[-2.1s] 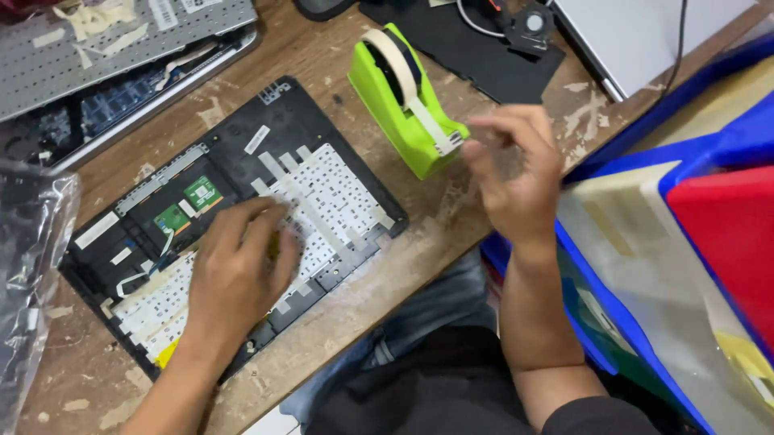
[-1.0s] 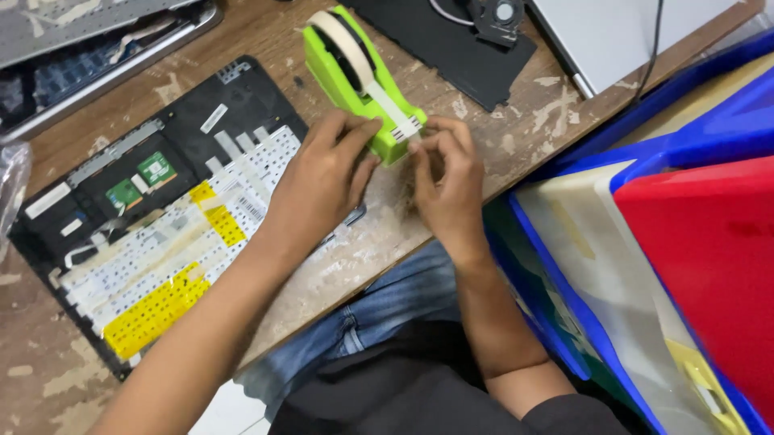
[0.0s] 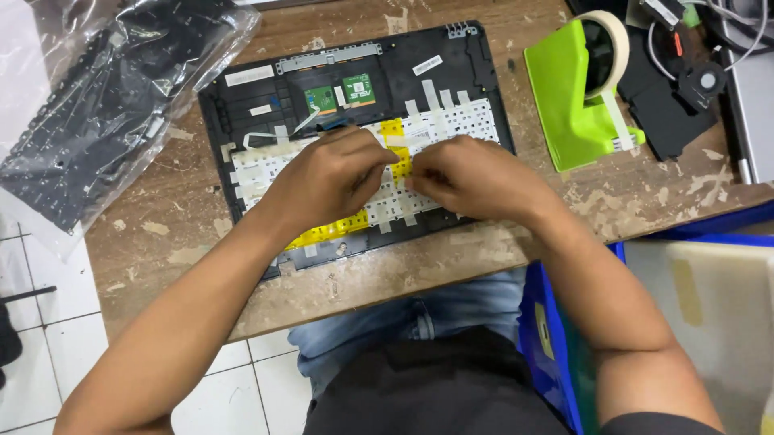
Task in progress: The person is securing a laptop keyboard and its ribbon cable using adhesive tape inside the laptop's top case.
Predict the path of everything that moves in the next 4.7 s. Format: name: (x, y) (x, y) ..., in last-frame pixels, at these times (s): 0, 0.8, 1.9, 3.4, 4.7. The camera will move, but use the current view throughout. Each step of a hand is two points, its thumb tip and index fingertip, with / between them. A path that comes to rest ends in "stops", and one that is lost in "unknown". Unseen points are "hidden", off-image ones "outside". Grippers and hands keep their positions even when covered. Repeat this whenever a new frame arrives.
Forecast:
masking tape strip: (403, 170) (419, 170) stops
left hand: (382, 165)/(392, 166) (375, 170)/(385, 169) (416, 226)/(416, 222) (440, 219)/(458, 164) (566, 170)/(587, 131)
right hand: (417, 180)/(420, 194) (461, 176)/(497, 185) (464, 170)/(478, 184) (661, 129)/(632, 116) (620, 135)/(623, 130)

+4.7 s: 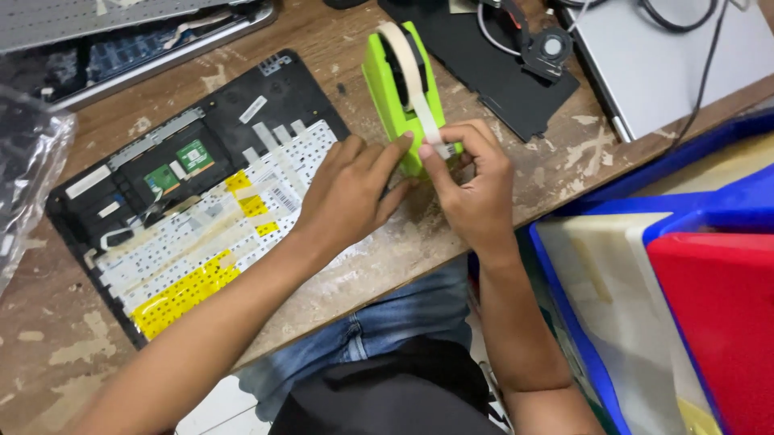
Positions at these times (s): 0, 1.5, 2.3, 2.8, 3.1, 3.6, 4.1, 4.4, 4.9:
masking tape strip: hidden hidden hidden hidden (457, 182) (440, 167) (435, 178) (424, 190) (289, 187)
left hand: (408, 185)/(409, 144) (390, 215)/(390, 177) (398, 245)/(374, 204) (417, 216)/(413, 192) (431, 173)/(426, 143) (423, 171)/(425, 144) (355, 181)/(369, 152) (329, 210)/(331, 159) (320, 233)/(312, 189)
right hand: (421, 147)/(426, 140) (459, 147)/(453, 179) (453, 155)/(452, 189) (446, 158)/(451, 197) (467, 160)/(454, 192) (433, 164)/(432, 195) (432, 165)/(432, 194) (421, 186)/(422, 209) (298, 205)/(288, 197)

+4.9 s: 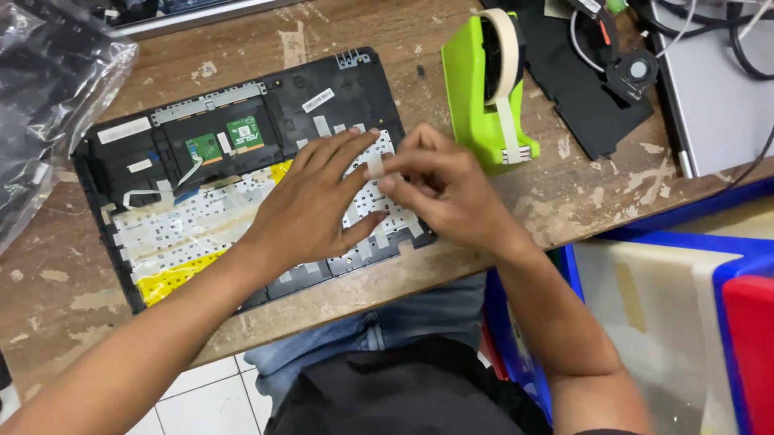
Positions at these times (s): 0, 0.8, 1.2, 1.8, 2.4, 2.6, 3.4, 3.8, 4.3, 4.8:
masking tape strip: (375, 166) (374, 132) (375, 147) (372, 155) (372, 156) (372, 155) (370, 154) (372, 161) (370, 157) (374, 166)
left hand: (384, 217)/(382, 171) (369, 137)/(365, 117) (359, 120)/(362, 123) (363, 137)/(365, 138) (363, 137)/(365, 139) (364, 137)/(364, 142) (361, 128)/(360, 130) (359, 143)/(356, 147) (357, 156)/(359, 146) (357, 149)/(352, 150)
right hand: (382, 186)/(371, 176) (367, 136)/(358, 129) (381, 153)/(385, 111) (374, 166)/(390, 164) (373, 167)/(388, 166) (369, 168)/(386, 167) (377, 174)/(374, 152) (371, 184)/(371, 168) (342, 198)/(365, 148) (346, 220)/(367, 160)

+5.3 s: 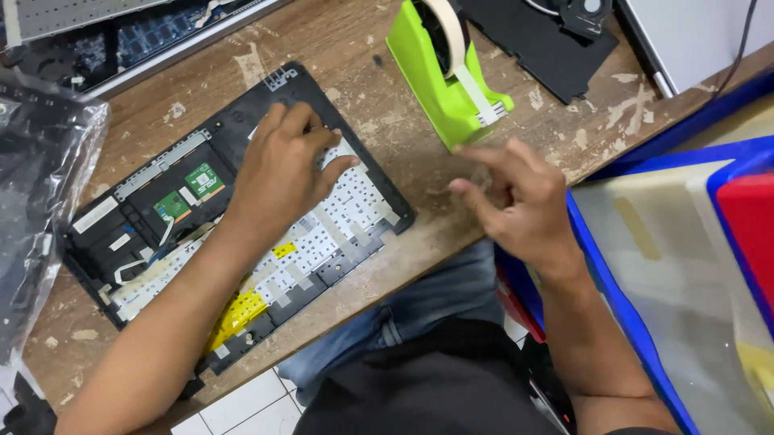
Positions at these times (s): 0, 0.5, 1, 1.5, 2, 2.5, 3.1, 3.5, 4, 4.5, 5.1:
masking tape strip: hidden hidden hidden (500, 142) (494, 139) (496, 140) (408, 193) (376, 190) (377, 191) stops
left hand: (347, 160)/(333, 149) (481, 144)/(468, 110) (484, 147)/(459, 117) (482, 141)/(461, 117) (476, 141)/(473, 116) (472, 146)/(472, 112) (329, 172)/(340, 159) (333, 180)/(346, 173) (327, 187)/(351, 181) (329, 186)/(352, 184) (330, 199)/(361, 173)
right hand: (451, 188)/(456, 151) (480, 92)/(476, 107) (506, 137)/(513, 154) (507, 151)/(509, 163) (501, 144)/(506, 170) (501, 136)/(504, 167) (432, 207)/(413, 206) (404, 196)/(384, 200) (402, 194)/(383, 201) (399, 196)/(383, 204) (400, 203)/(380, 209)

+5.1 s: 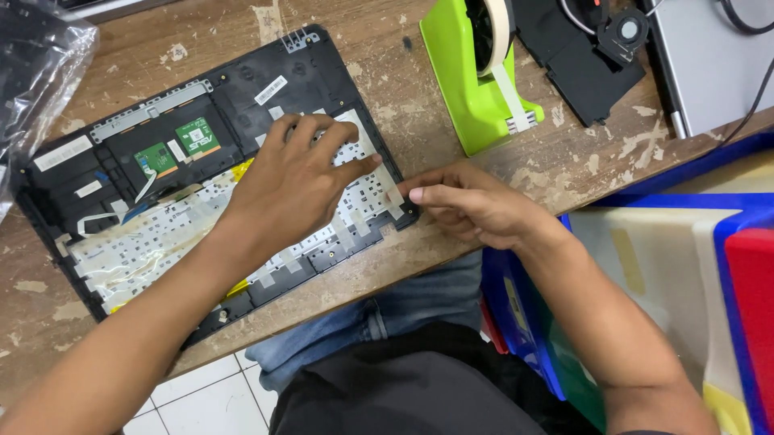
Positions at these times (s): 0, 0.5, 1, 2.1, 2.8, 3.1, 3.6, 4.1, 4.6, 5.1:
laptop top case with keyboard: (218, 190) (218, 190) (218, 190) (218, 190) (218, 190) (218, 190) (218, 190) (241, 212) (198, 248) (220, 137)
masking tape strip: hidden hidden hidden hidden hidden hidden (291, 220) (291, 220) (259, 217) hidden
masking tape strip: (362, 130) (362, 130) (362, 130) (362, 130) (362, 130) (362, 130) (362, 130) (362, 130) (390, 134) hidden
masking tape strip: (388, 185) (387, 185) (384, 187) (388, 196) (393, 203) (393, 197) (393, 197) (393, 197) (423, 177) hidden
left hand: (334, 179)/(373, 157) (328, 178)/(372, 157) (341, 186)/(370, 163) (351, 212)/(381, 176) (362, 219)/(383, 169) (355, 218)/(379, 174) (157, 373)/(92, 303) (192, 375)/(101, 338) outside outside
right hand: (412, 196)/(387, 199) (421, 208)/(407, 240) (406, 198)/(390, 175) (418, 203)/(389, 201) (422, 221)/(404, 219) (402, 258)/(391, 235) (382, 263)/(393, 188) (369, 292)/(377, 203) (433, 212)/(437, 193) outside

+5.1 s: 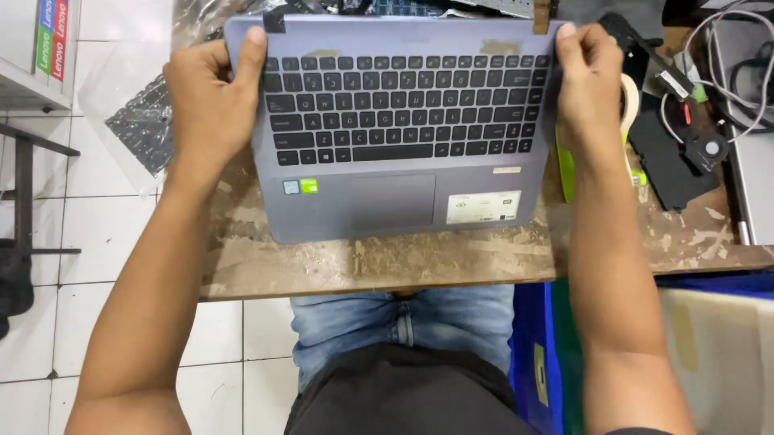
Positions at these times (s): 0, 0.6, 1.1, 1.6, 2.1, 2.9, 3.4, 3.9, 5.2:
laptop top case with keyboard: (402, 127) (395, 158) (391, 150) (391, 150) (391, 150) (391, 150) (388, 156) (396, 104) (417, 82)
left hand: (258, 30)/(225, 93) (292, 91)/(249, 135) (357, 148)/(353, 120) (366, 148)/(357, 120) (359, 144)/(352, 124) (278, 112)/(285, 97) (283, 106)/(267, 88) (248, 56)/(195, 8) (361, 112)/(195, 80)
right hand: (567, 29)/(570, 60) (469, 96)/(489, 72) (404, 166)/(394, 117) (404, 168)/(395, 118) (406, 162)/(405, 120) (405, 172)/(396, 133) (454, 107)/(493, 64) (539, 61)/(575, 28) (613, 88)/(680, 63)

